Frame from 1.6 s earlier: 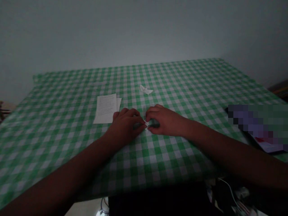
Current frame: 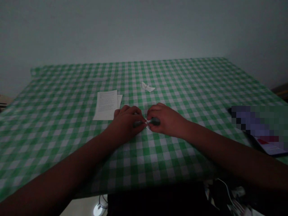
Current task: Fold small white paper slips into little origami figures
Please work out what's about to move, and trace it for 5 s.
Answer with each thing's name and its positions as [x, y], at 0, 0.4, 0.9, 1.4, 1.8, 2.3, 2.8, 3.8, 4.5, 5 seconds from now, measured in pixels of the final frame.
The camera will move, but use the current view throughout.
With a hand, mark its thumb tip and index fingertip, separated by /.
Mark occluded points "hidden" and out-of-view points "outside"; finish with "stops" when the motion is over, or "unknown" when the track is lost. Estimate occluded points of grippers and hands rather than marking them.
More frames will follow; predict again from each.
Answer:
left hand: [145, 126]/[145, 123] [145, 126]/[146, 123] [145, 125]/[146, 123] [143, 126]/[147, 126] [143, 126]/[147, 126] [143, 126]/[147, 126] [143, 126]/[147, 126] [145, 129]/[148, 129] [145, 129]/[149, 122] [142, 125]/[146, 124]
right hand: [149, 126]/[148, 123] [150, 125]/[149, 124] [151, 118]/[148, 119] [150, 122]/[150, 118] [152, 116]/[153, 115] [151, 118]/[152, 120] [151, 119]/[153, 120] [146, 123]/[150, 111] [156, 117]/[154, 118] [151, 123]/[149, 122]

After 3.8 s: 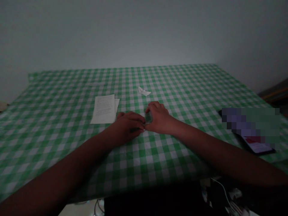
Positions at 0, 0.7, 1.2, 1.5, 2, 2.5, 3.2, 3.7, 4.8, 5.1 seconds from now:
small folded white paper slip: [144, 125] [145, 125] [144, 125] [144, 124] [143, 122] [143, 124] [141, 118] [142, 119] stops
left hand: [142, 131]/[144, 132] [141, 131]/[146, 125] [139, 128]/[143, 127] [142, 127]/[143, 126] [140, 124]/[140, 125] [141, 125]/[140, 128] [137, 121]/[136, 121] [142, 124]/[141, 121] [141, 124]/[142, 118] [141, 123]/[142, 116]
right hand: [143, 126]/[147, 114] [152, 120]/[151, 121] [148, 126]/[146, 125] [146, 125]/[145, 124] [151, 118]/[151, 118] [146, 124]/[145, 123] [147, 124]/[145, 124] [145, 123]/[141, 121] stops

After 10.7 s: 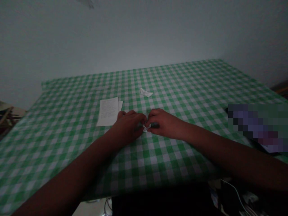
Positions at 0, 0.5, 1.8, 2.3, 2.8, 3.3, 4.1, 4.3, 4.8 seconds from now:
left hand: [141, 129]/[145, 124] [143, 126]/[145, 124] [145, 132]/[146, 133] [146, 132]/[146, 134] [142, 132]/[148, 133] [148, 135]/[149, 133] [142, 133]/[151, 135] [143, 135]/[151, 136] [144, 138]/[152, 137]
right hand: [148, 131]/[146, 129] [148, 131]/[146, 129] [150, 130]/[150, 127] [154, 125]/[153, 124] [153, 130]/[153, 131] [151, 133]/[151, 130] [153, 130]/[153, 130] [154, 130]/[154, 130] [152, 128]/[153, 127]

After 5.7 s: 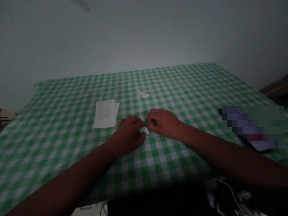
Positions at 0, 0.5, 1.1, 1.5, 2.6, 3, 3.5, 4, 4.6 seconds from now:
small folded white paper slip: [144, 130] [142, 127] [143, 125] [143, 127] [142, 121] [142, 122] [144, 124] [143, 125] [142, 122]
left hand: [144, 134]/[146, 128] [142, 128]/[142, 126] [141, 127]/[142, 128] [142, 126]/[142, 129] [134, 122]/[138, 121] [139, 128]/[140, 124] [137, 129]/[141, 126] [137, 131]/[143, 127] [139, 126]/[140, 125]
right hand: [150, 124]/[152, 125] [153, 124]/[150, 122] [145, 127]/[146, 127] [146, 127]/[147, 129] [149, 120]/[150, 120] [149, 121]/[150, 120] [151, 124]/[144, 124] [145, 129]/[144, 127] [146, 125]/[147, 125]

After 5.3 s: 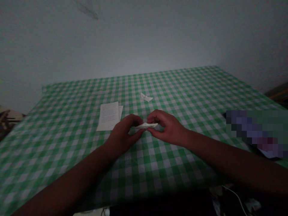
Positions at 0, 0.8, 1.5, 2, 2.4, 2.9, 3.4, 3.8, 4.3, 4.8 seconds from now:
small folded white paper slip: [146, 125] [146, 125] [147, 125] [149, 127] [151, 130] [148, 125] [148, 124] [149, 124] [149, 124] [150, 127]
left hand: [144, 130]/[142, 123] [145, 130]/[142, 125] [146, 131]/[142, 123] [145, 130]/[145, 122] [139, 135]/[149, 131] [144, 136]/[149, 133] [146, 135]/[149, 135] [146, 136]/[148, 135] [142, 133]/[152, 129] [138, 133]/[151, 130]
right hand: [149, 129]/[148, 123] [147, 129]/[148, 122] [148, 132]/[147, 124] [150, 129]/[152, 123] [154, 131]/[150, 123] [151, 127]/[150, 123] [152, 123]/[156, 122] [155, 117]/[156, 118] [153, 126]/[153, 126] [153, 128]/[154, 128]

